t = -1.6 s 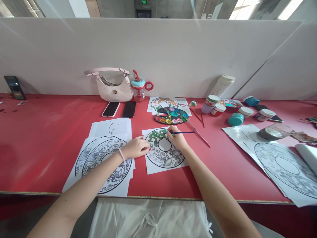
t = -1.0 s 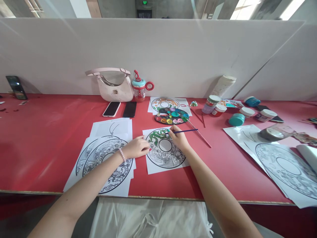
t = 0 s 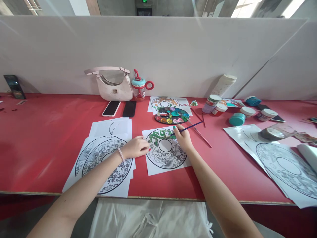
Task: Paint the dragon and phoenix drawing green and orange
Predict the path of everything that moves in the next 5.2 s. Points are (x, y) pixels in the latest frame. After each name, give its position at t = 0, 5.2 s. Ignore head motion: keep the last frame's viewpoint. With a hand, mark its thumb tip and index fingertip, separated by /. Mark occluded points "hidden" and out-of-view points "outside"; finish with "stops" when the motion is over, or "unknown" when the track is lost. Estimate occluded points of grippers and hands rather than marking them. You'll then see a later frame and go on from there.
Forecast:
left hand: (151, 151)/(153, 145) (147, 150)/(141, 154)

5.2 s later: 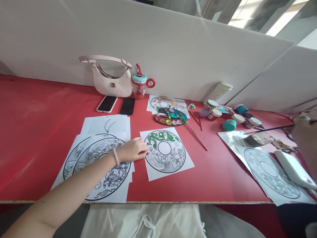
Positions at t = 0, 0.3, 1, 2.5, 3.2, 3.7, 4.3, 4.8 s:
dark blue paintbrush: hidden (229, 118) (189, 111) (183, 113) (182, 111) (182, 111) (179, 111) (176, 113)
left hand: (147, 152)/(140, 155) (147, 152)/(142, 154) (143, 144)/(148, 132) (143, 145)/(148, 134) (143, 145)/(148, 134) (143, 145)/(148, 134) stops

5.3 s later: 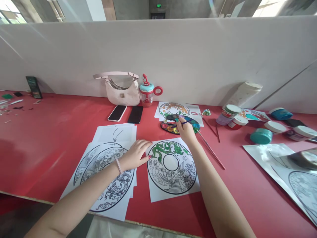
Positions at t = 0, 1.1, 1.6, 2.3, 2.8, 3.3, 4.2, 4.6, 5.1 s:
dark blue paintbrush: (183, 123) (183, 124) (185, 122) (185, 122) (185, 122) (185, 122) (187, 121) (188, 121) (191, 120)
dragon and phoenix sheet with green dragon: (171, 165) (171, 165) (172, 165) (171, 166) (171, 166) (171, 167) (171, 170) (168, 170) (165, 170)
left hand: (150, 156)/(154, 145) (141, 139)/(145, 131) (144, 146)/(151, 141) (144, 147)/(151, 142) (143, 147)/(151, 142) (144, 147)/(151, 143) (143, 149)/(151, 148) stops

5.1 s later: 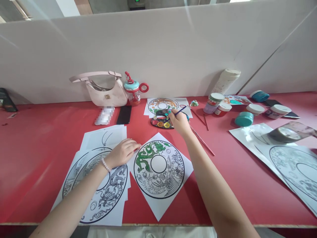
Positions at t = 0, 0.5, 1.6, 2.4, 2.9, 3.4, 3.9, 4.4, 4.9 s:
dark blue paintbrush: (177, 113) (191, 137) (195, 150) stops
right hand: (170, 113)/(173, 118) (182, 132)/(182, 138) (182, 142)/(185, 152) (184, 141)/(185, 152) (183, 141)/(185, 151) (183, 141)/(185, 152) (182, 142)/(184, 152) (181, 142)/(184, 153) (184, 141)/(186, 152)

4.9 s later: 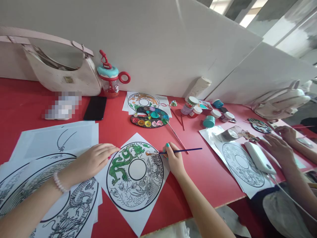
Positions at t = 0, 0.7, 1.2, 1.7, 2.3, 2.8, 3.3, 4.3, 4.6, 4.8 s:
left hand: (109, 157)/(120, 151) (110, 157)/(119, 150) (109, 156)/(120, 150) (110, 156)/(120, 150) (109, 157)/(120, 151) (116, 162)/(119, 151) unknown
right hand: (166, 143)/(167, 153) (166, 143)/(166, 153) (167, 143)/(168, 153) (168, 144)/(168, 153) (168, 145)/(169, 154) (162, 144)/(159, 142) (162, 144)/(158, 143) (165, 144)/(166, 154) stops

